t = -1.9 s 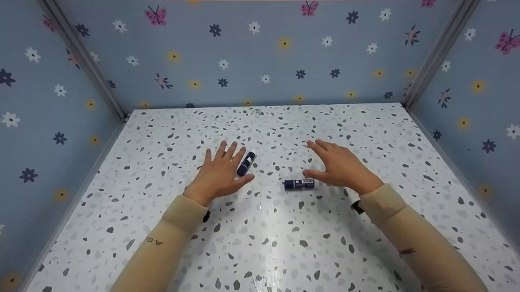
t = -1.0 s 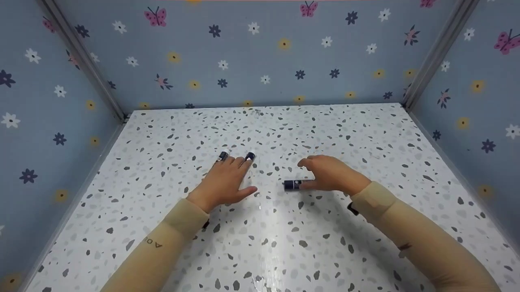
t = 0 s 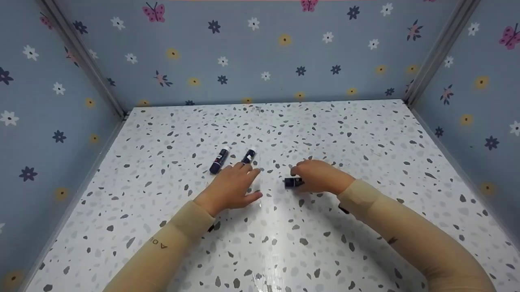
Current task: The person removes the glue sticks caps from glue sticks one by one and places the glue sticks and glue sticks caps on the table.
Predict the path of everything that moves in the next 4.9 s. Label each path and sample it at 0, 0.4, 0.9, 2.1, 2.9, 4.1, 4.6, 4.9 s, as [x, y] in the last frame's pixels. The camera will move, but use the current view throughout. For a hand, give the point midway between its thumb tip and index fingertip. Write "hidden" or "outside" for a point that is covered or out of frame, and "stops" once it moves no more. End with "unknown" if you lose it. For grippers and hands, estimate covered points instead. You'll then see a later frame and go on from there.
navy and white glue stick: [298, 182] [298, 182] hidden hidden [284, 165] [275, 168] stops
navy glue stick cap: [288, 182] [288, 182] [289, 184] [288, 163] [294, 152] [289, 162] [290, 166] [288, 168]
left hand: [255, 178] [258, 180] [257, 181] [259, 167] [264, 159] [269, 170] [266, 168] [262, 169]
right hand: [290, 183] [288, 183] [288, 182] [283, 166] [283, 156] [277, 163] stops

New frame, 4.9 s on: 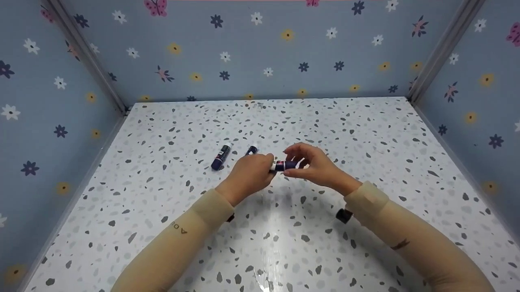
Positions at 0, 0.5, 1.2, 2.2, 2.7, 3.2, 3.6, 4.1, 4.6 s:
navy and white glue stick: [276, 166] [275, 167] [275, 170] [274, 172] [274, 173] [273, 173] [273, 172] [273, 173] [262, 169]
left hand: [265, 166] [262, 166] [263, 170] [261, 172] [260, 173] [259, 174] [258, 174] [258, 173] [247, 170]
right hand: [278, 160] [278, 167] [281, 173] [283, 174] [283, 174] [283, 174] [283, 174] [284, 174] [294, 169]

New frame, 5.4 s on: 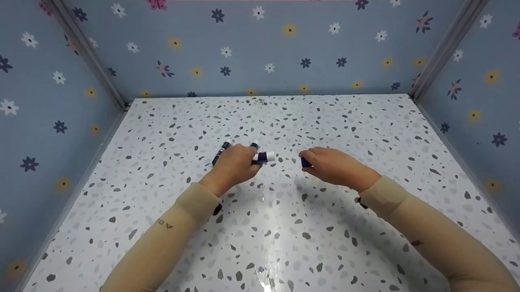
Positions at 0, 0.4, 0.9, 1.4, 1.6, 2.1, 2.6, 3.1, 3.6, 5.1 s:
navy and white glue stick: [262, 157] [263, 148] [265, 140] [267, 135] [267, 134] [267, 132] [269, 129] [271, 130] [270, 129] [274, 136]
navy glue stick cap: [305, 162] [307, 156] [310, 148] [305, 145] [303, 144] stops
left hand: [249, 160] [256, 152] [262, 145] [261, 137] [263, 135] [265, 130] [268, 129] [269, 130] [269, 129] [271, 135]
right hand: [296, 160] [300, 155] [302, 148] [299, 144] [296, 143] [294, 136] [290, 138] [292, 141] stops

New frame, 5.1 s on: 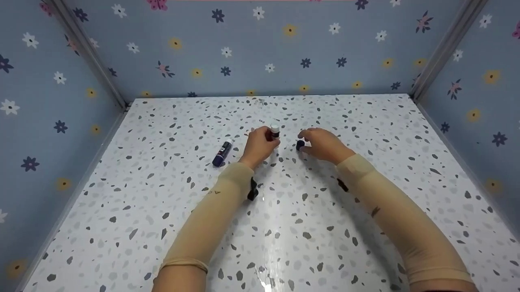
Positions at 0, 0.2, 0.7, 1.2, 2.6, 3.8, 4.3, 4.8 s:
left hand: [271, 135] [271, 135] [271, 137] [271, 138] [252, 132] [248, 144] [244, 135] [249, 130]
right hand: [294, 140] [293, 142] [293, 145] [296, 144] [292, 145] [287, 152] [279, 152] [274, 151]

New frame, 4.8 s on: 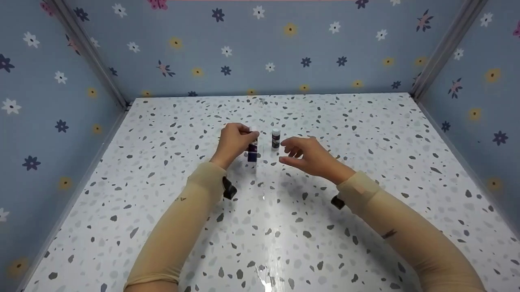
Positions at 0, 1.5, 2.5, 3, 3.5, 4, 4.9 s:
navy and white glue stick: [253, 146] [279, 146] [282, 148] [282, 158] [282, 165] [282, 168] [282, 162]
navy glue stick cap: [253, 157] [282, 160] [293, 158] [295, 163] hidden hidden [293, 160]
left hand: [250, 129] [272, 130] [269, 133] [273, 150] [271, 163] stops
right hand: [274, 150] [272, 153] [283, 160] [286, 166] [284, 170] [281, 171] [282, 162]

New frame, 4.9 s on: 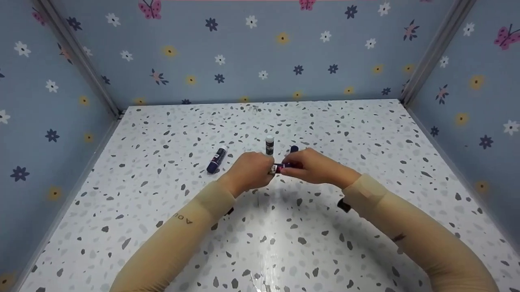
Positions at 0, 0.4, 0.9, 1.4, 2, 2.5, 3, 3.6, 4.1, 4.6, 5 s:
navy and white glue stick: [276, 169] [276, 166] [276, 170] [275, 170] [273, 170] [273, 172] [263, 170] stops
navy glue stick cap: [287, 167] [288, 165] [288, 169] [287, 170] [285, 170] [286, 172] [296, 168] [299, 169] [303, 165] [301, 160] [299, 157]
left hand: [263, 168] [264, 167] [264, 168] [263, 170] [259, 171] [258, 173] [247, 172] stops
right hand: [276, 169] [278, 167] [280, 173] [280, 174] [279, 174] [280, 174] [290, 172] [291, 173] [291, 163] [291, 160] [289, 157]

